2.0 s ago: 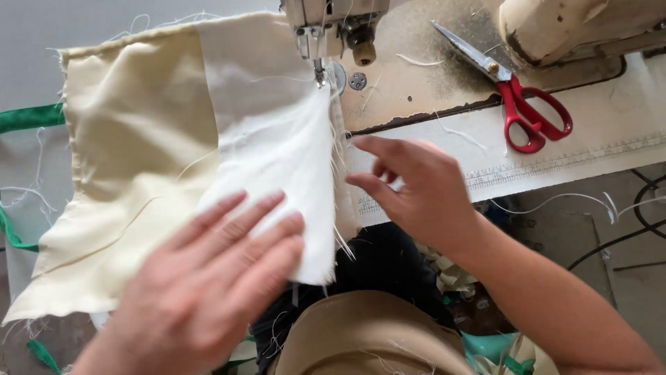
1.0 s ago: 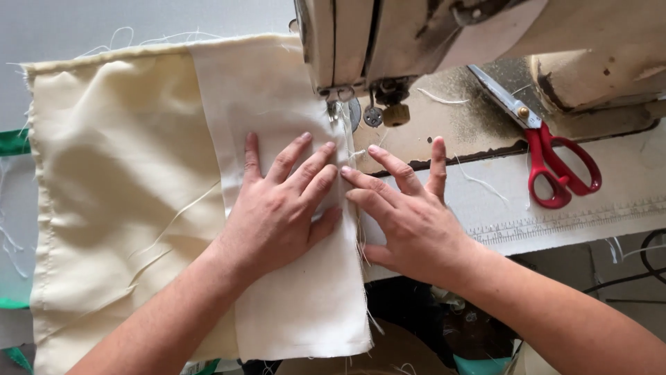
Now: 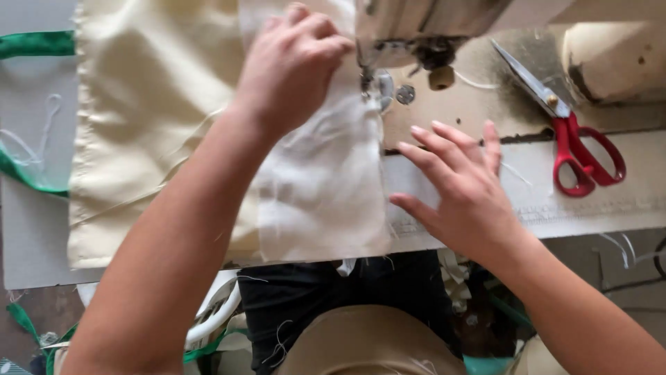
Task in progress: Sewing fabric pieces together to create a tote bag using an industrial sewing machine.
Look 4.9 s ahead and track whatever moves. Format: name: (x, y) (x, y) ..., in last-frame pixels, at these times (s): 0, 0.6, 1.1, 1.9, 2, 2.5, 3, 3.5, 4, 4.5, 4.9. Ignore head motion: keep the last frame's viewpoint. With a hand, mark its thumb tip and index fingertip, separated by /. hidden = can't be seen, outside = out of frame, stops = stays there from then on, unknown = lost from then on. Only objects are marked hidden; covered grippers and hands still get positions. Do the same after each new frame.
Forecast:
cream and white tote bag panel with green handles: (224, 120) (229, 120) (232, 130) (229, 132) (218, 131) (230, 141) (243, 138) (231, 124) (229, 111) (222, 91) (226, 85)
red-handled scissors: (563, 118) (579, 116) (554, 112) (570, 92) (568, 90) (536, 70) stops
long beige fabric strip: (380, 238) (380, 238) (380, 238) (380, 238) (380, 238) (380, 238) (370, 228) (386, 238) (369, 228) (353, 218) (344, 217)
left hand: (336, 52)/(342, 45) (334, 29)/(344, 41) (353, 79)/outside (352, 115)/(354, 1) (360, 136)/(344, 17) (350, 226)/(357, 214) (352, 193)/(355, 188) (366, 226)/(370, 216) (378, 187)/(372, 142) (380, 169)/(362, 119) (379, 180)/(363, 117)
right hand: (391, 206)/(400, 153) (582, 154)/(597, 125) (575, 139)/(577, 145) (540, 105)/(557, 126) (536, 107)/(566, 114) (454, 185)/(457, 168) (381, 255)/(379, 221) (377, 263)/(389, 230) (397, 181)/(391, 167) (381, 138)/(375, 96) (402, 138)/(403, 95)

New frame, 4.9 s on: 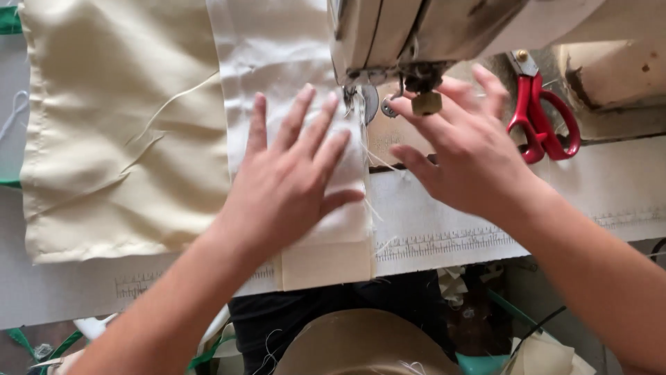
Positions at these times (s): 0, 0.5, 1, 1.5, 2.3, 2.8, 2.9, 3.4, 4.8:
cream and white tote bag panel with green handles: (193, 115) (203, 145) (201, 142) (197, 135) (196, 114) (193, 114) (194, 110) (184, 82) (189, 86)
long beige fabric strip: (327, 260) (350, 275) (345, 273) (351, 277) (332, 261) (331, 268) (331, 265) (320, 246) (321, 249)
left hand: (366, 208)/(347, 140) (347, 240)/(351, 238) (337, 232)/(348, 226) (347, 235)/(354, 226) (343, 199)/(348, 195) (348, 212)/(348, 205) (349, 213)/(350, 205) (344, 186)/(349, 167) (341, 174)/(341, 170)
right hand: (389, 160)/(389, 115) (372, 276)/(370, 246) (364, 283)/(368, 251) (363, 290)/(361, 242) (357, 269)/(361, 224) (354, 270)/(361, 226) (355, 274)/(359, 227) (350, 246)/(353, 198) (350, 242)/(358, 197)

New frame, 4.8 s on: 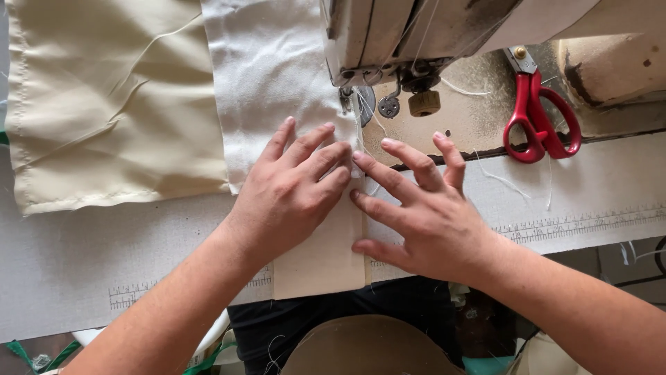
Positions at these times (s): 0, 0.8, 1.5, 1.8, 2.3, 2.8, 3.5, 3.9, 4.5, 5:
cream and white tote bag panel with green handles: (182, 89) (182, 76) (184, 79) (183, 84) (181, 84) (185, 88) (190, 74) (175, 71) (178, 60) (164, 39)
long beige fabric strip: (321, 252) (327, 241) (337, 229) (340, 234) (339, 229) (327, 231) (328, 237) (325, 238) (314, 232) (316, 210)
left hand: (340, 175)/(339, 171) (357, 184)/(351, 150) (352, 141)/(348, 143) (344, 149)/(348, 156) (341, 138)/(340, 143) (309, 172)/(279, 129) (349, 149)/(353, 147) (357, 170)/(347, 159) (353, 163)/(346, 140) (352, 135)/(333, 90)
right hand: (350, 244)/(358, 199) (400, 134)/(357, 123) (363, 210)/(369, 168) (362, 212)/(367, 170) (376, 237)/(381, 202) (357, 307)/(348, 289) (357, 302)/(350, 305) (359, 187)/(361, 147) (349, 171)/(356, 132) (564, 120)/(567, 72)

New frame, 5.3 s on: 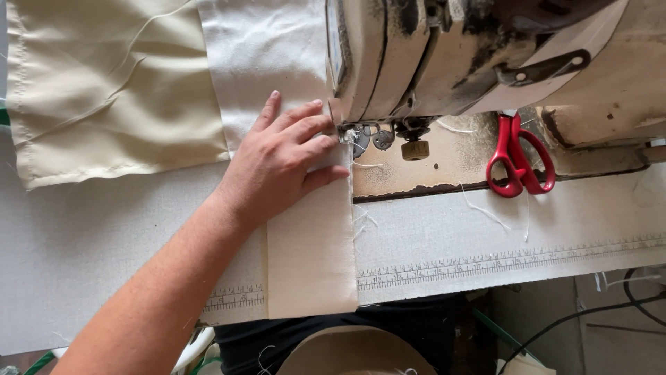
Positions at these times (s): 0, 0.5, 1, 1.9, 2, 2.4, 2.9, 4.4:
cream and white tote bag panel with green handles: (172, 78) (212, 51) (214, 70) (225, 73) (225, 75) (217, 71) (207, 54) (87, 106)
red-handled scissors: (510, 130) (522, 150) (496, 200) (459, 175) (461, 174) (488, 192) (549, 155) (550, 160)
long beige fabric strip: (310, 245) (259, 255) (263, 259) (253, 253) (252, 253) (257, 251) (268, 232) (319, 252)
left hand: (347, 173)/(333, 146) (350, 176)/(352, 111) (337, 162)/(307, 142) (337, 177)/(336, 103) (337, 177)/(333, 106) (324, 191)/(317, 102) (208, 84)/(214, 85) (264, 71)/(180, 65)

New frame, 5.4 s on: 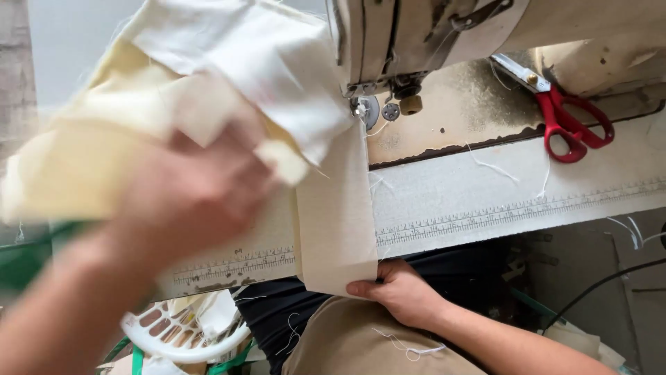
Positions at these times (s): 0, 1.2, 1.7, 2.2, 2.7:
cream and white tote bag panel with green handles: (187, 109) (239, 212) (231, 216) (234, 218) (208, 245)
left hand: (230, 107)/(254, 121) (362, 232)/(364, 219) (363, 223)/(362, 210) (370, 223)/(365, 202) (344, 208)/(336, 188)
right hand: (349, 288)/(341, 278) (391, 142)/(384, 139) (428, 134)/(423, 106) (622, 109)/(618, 103) (558, 97)/(559, 38)

